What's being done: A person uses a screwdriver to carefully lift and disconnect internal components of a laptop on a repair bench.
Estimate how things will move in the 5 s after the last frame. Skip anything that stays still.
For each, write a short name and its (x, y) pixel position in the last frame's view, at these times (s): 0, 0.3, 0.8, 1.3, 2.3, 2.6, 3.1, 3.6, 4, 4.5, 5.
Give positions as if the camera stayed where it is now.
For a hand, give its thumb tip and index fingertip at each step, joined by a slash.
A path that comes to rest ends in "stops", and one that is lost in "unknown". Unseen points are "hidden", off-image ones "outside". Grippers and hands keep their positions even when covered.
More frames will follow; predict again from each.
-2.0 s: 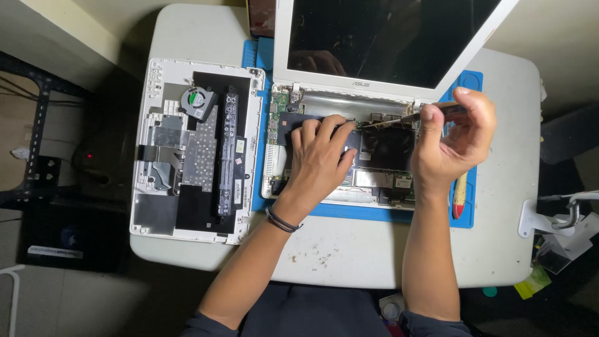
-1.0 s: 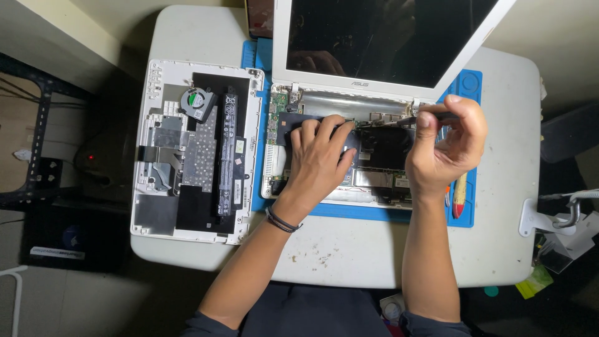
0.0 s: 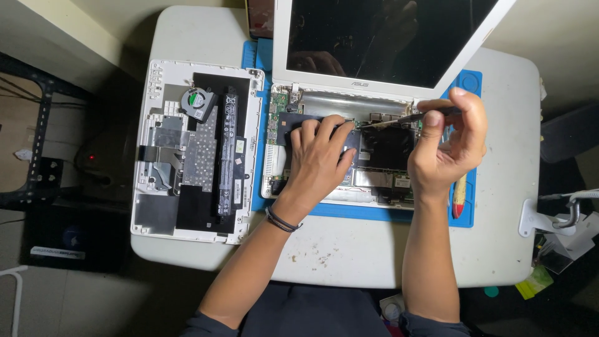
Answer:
black precision screwdriver with blue cap: (414, 118) (412, 118) (411, 121) (429, 121) (421, 118) (421, 119) (421, 126) (424, 127) (477, 134) (473, 136) (471, 139)
left hand: (351, 152)/(350, 129) (352, 151)/(350, 127) (342, 149)/(351, 127) (353, 143)/(354, 116) (357, 137)/(356, 126) (358, 136)/(359, 128) (363, 141)/(368, 136) (363, 140)/(362, 140) (352, 134)/(346, 130) (359, 139)/(348, 139) (363, 140)/(350, 143)
right hand: (434, 106)/(454, 88) (430, 107)/(447, 89) (427, 111)/(444, 98) (469, 113)/(485, 103) (462, 112)/(467, 94) (456, 111)/(467, 94) (448, 116)/(459, 100) (457, 114)/(467, 98) (542, 134)/(558, 118) (539, 136)/(556, 121) (535, 136)/(551, 123)

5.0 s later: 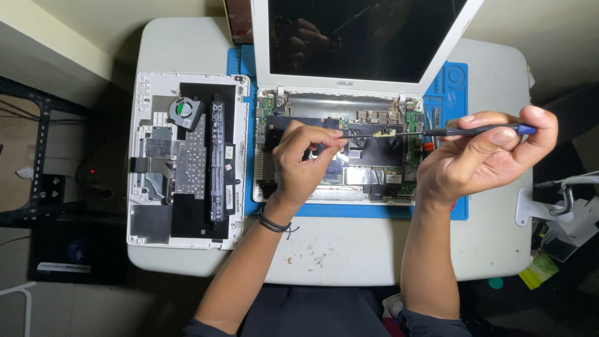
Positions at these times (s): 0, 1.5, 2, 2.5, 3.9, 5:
black precision screwdriver with blue cap: (449, 132) (391, 142) (387, 150) (384, 153) stops
left hand: (346, 139)/(333, 144) (334, 153)/(339, 146) (332, 153)/(339, 145) (332, 153)/(339, 145) (308, 143)/(333, 135) (310, 144)/(333, 137)
right hand: (510, 126)/(525, 112) (428, 127)/(424, 114) (414, 134)/(409, 123) (408, 141)/(403, 131) (389, 138)/(401, 128) (390, 133)/(404, 124)

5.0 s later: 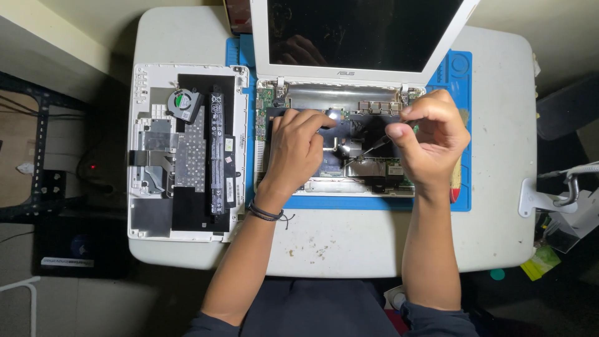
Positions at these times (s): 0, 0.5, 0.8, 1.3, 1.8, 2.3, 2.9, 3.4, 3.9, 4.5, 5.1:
black precision screwdriver with blue cap: (382, 142) (381, 138) (383, 138) (381, 137) (383, 131) (424, 124) (409, 125) (385, 116) (376, 100) stops
left hand: (311, 135)/(334, 128) (311, 136)/(335, 128) (311, 135)/(334, 128) (311, 136)/(335, 128) (354, 154)/(365, 140) (346, 176)/(349, 160) (346, 171)/(351, 159) (349, 144)/(343, 152) (342, 135)/(340, 147) stops
right hand: (393, 122)/(407, 113) (396, 119)/(400, 106) (406, 124)/(399, 110) (394, 122)/(399, 110) (391, 118)/(397, 90) (460, 94)/(467, 70) (442, 95)/(444, 76) (410, 103)/(422, 87) (366, 170)/(361, 163) (364, 185)/(367, 172) (371, 170)/(375, 168)

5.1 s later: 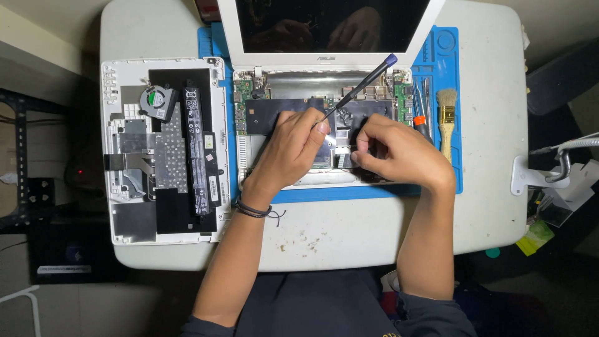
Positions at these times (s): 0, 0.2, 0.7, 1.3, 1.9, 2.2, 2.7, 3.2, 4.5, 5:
black precision screwdriver with blue cap: (358, 90) (356, 89) (384, 111) (386, 129) (373, 139) (357, 141) (360, 141) (381, 120) (333, 81) (348, 118)
left hand: (325, 125)/(324, 137) (323, 125)/(324, 136) (329, 148)/(344, 132) (314, 151)/(323, 144) (312, 144)/(320, 141) (314, 144)/(321, 143) (315, 139)/(323, 143) (345, 145)/(347, 142) (295, 117)/(308, 116) (317, 150)/(310, 138)
right hand: (358, 159)/(362, 156) (354, 149)/(359, 153) (403, 101)/(393, 92) (395, 118)/(394, 117) (362, 144)/(400, 87) (371, 139)/(376, 113) (373, 133)/(384, 113) (403, 109)/(423, 79) (337, 151)/(345, 164) (344, 129)/(349, 159)

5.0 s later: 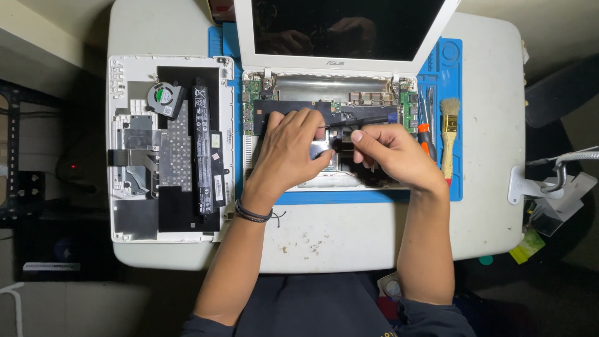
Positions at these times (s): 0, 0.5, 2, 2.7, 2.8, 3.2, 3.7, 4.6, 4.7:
left hand: (325, 153)/(319, 141) (328, 154)/(317, 137) (337, 153)/(319, 136) stops
right hand: (353, 133)/(357, 163) (366, 114)/(369, 146) (350, 177)/(348, 159) (351, 175)/(351, 159) (352, 175)/(354, 161) (353, 171)/(351, 160) (352, 171)/(350, 162) (351, 161)/(351, 159) (354, 159)/(352, 159)

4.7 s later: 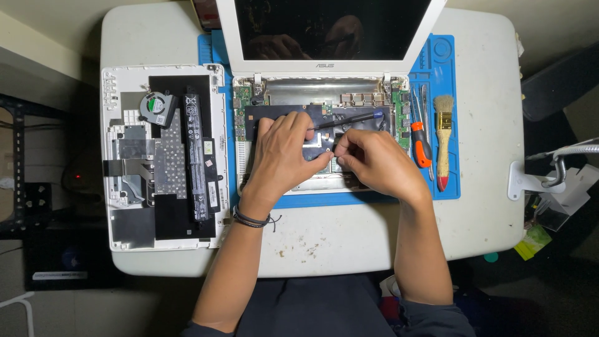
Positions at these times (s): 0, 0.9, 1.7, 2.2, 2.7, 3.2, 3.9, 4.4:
black precision screwdriver with blue cap: (344, 122) (346, 122) (347, 125) (351, 128) (350, 126) (363, 122) (389, 109) (388, 108)
left hand: (331, 154)/(311, 140) (330, 156)/(312, 140) (330, 158)/(313, 142) (327, 155)/(314, 145) (329, 160)/(313, 145) (336, 154)/(320, 137) (324, 126)/(326, 117) (324, 125)/(326, 116)
right hand: (346, 160)/(344, 161) (352, 171)/(351, 161) (349, 164)/(353, 158) (348, 164)/(352, 158) (354, 161)/(356, 151) (376, 114)/(363, 113) (434, 100)/(416, 96) (431, 96)/(414, 93)

